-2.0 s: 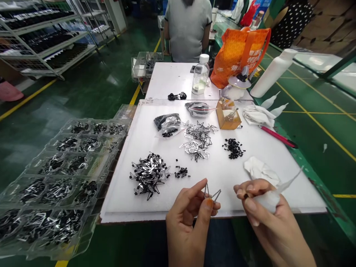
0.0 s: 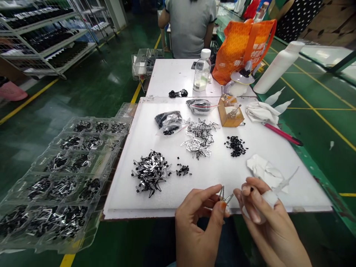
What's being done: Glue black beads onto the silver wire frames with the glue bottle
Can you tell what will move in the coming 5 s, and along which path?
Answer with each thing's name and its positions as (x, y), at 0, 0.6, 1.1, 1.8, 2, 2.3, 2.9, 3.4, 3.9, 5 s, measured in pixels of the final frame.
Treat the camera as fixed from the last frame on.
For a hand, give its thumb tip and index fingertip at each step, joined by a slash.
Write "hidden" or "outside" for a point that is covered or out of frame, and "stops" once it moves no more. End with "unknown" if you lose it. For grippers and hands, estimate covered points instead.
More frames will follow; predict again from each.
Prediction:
small translucent glue bottle: (269, 200) (272, 207) (267, 205) (259, 206) (259, 207) (260, 207) (263, 205) (266, 205) (267, 207) (270, 198)
silver wire frame: (226, 197) (230, 201) (231, 200) (235, 202) stops
small black bead: (251, 189) (246, 197) (245, 200) (234, 208) (235, 208) (235, 207) (236, 207) (237, 207) (237, 206) (232, 205)
left hand: (223, 199)/(224, 187) (224, 205)/(231, 194) (225, 208)/(232, 194) (226, 208)/(234, 198) (227, 210)/(235, 200) (225, 209)/(235, 197) (226, 210)/(232, 194) (228, 210)/(234, 194) (228, 208)/(234, 195) (224, 208)/(227, 191)
right hand: (247, 189)/(244, 184) (241, 197)/(247, 195) (243, 200)/(244, 201) (233, 204)/(235, 209) (234, 205)/(236, 209) (234, 205)/(236, 210) (238, 204)/(242, 204) (239, 204)/(242, 204) (237, 206)/(242, 206) (250, 191)/(246, 184)

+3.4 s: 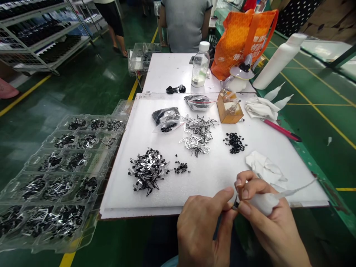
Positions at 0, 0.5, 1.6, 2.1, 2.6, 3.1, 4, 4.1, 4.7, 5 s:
small translucent glue bottle: (265, 202) (266, 204) (269, 195) (252, 107) (298, 116) (278, 178) (260, 123) (251, 157) (249, 199) (254, 204)
silver wire frame: (236, 201) (235, 200) (234, 201) (223, 206) (215, 193) (218, 192) (210, 190) (210, 189) (223, 194) (229, 200)
small black bead: (236, 205) (236, 204) (231, 204) (215, 197) (208, 189) (214, 191) (206, 189) (205, 188) (220, 197) (226, 204)
thin metal needle: hidden hidden hidden (233, 108) (235, 131) (238, 176) hidden hidden hidden hidden
left hand: (227, 208)/(233, 193) (227, 207)/(234, 194) (223, 206)/(226, 190) (224, 201)/(222, 187) (214, 190)/(209, 180) (210, 191)/(205, 178) (201, 188)/(195, 176) (201, 188)/(195, 176) (223, 201)/(217, 193) (224, 200)/(225, 205)
right hand: (238, 201)/(241, 201) (236, 204)/(241, 203) (249, 188)/(245, 181) (232, 105)/(234, 100) (288, 93)/(273, 104) (272, 154)/(261, 167) (231, 119)/(231, 113) (225, 149)/(220, 149) (227, 189)/(225, 193) (231, 194)/(229, 199)

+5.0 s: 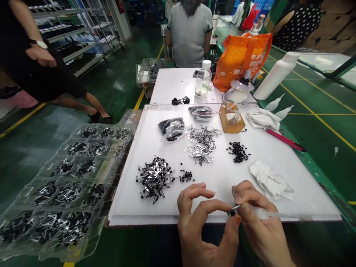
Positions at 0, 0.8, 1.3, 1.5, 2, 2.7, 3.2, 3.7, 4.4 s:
small translucent glue bottle: (259, 214) (260, 217) (260, 214) (258, 210) (236, 146) (266, 183) (268, 203) (266, 206) (261, 209)
silver wire frame: (235, 209) (235, 212) (232, 207) (233, 207) (211, 202) (211, 195) (214, 196) (217, 198) (222, 201)
small black bead: (232, 213) (233, 216) (228, 209) (228, 211) (204, 202) (203, 193) (206, 195) (209, 197) (214, 200)
small black bead: hidden hidden hidden hidden hidden (246, 176) (254, 195) (251, 200) (245, 197)
left hand: (229, 208)/(230, 213) (222, 210)/(230, 215) (226, 214)/(233, 194) (226, 214)/(237, 200) (218, 202)/(206, 187) (215, 194)/(205, 179) (220, 197)/(207, 181) (223, 199)/(211, 183) (223, 202)/(214, 185)
right hand: (237, 204)/(235, 208) (237, 206)/(235, 210) (238, 203)/(235, 208) (238, 198)/(233, 207) (227, 147)/(230, 149) (244, 172)/(238, 175) (251, 191)/(248, 192) (249, 199)/(248, 197) (243, 197)/(239, 196)

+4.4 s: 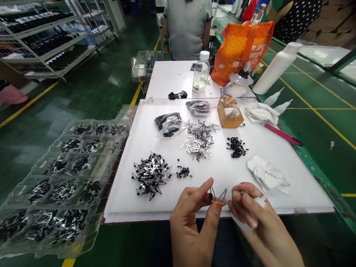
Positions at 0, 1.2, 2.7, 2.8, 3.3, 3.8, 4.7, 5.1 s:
small translucent glue bottle: (258, 205) (261, 220) hidden (251, 112) (300, 148) (298, 189) (290, 184) (308, 127)
silver wire frame: (219, 197) (231, 205) (213, 194) (208, 194) (208, 192) (212, 195) (211, 194) (206, 192)
small black bead: (211, 197) (224, 212) (205, 195) (201, 194) (200, 195) (204, 198) (203, 197) (198, 192)
small black bead: (242, 193) (235, 208) (221, 195) (216, 195) (216, 193) (220, 195) (219, 194) (214, 193)
left hand: (219, 198)/(211, 181) (222, 211)/(229, 196) (215, 195)/(205, 182) (213, 194)/(200, 180) (208, 193)/(198, 181) (213, 194)/(203, 185) (212, 194)/(201, 185) (212, 195)/(202, 180)
right hand: (240, 193)/(236, 192) (229, 209)/(232, 209) unknown

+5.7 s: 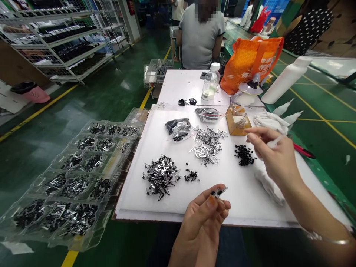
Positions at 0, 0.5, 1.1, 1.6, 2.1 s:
small translucent glue bottle: (272, 144) (271, 222) (279, 224) (268, 210) (234, 186)
silver wire frame: (219, 194) (240, 209) (251, 213) hidden hidden
small black bead: (213, 194) (233, 212) hidden hidden hidden
small black bead: (220, 193) (247, 209) (253, 213) hidden hidden
left hand: (216, 192)/(220, 187) (231, 212)/(244, 199) (232, 211)/(253, 201) (168, 183)/(167, 173) (160, 181)/(158, 171)
right hand: (248, 133)/(245, 131) (252, 189)/(242, 178) (248, 214)/(244, 211) (243, 198)/(240, 194) (214, 182)/(214, 179)

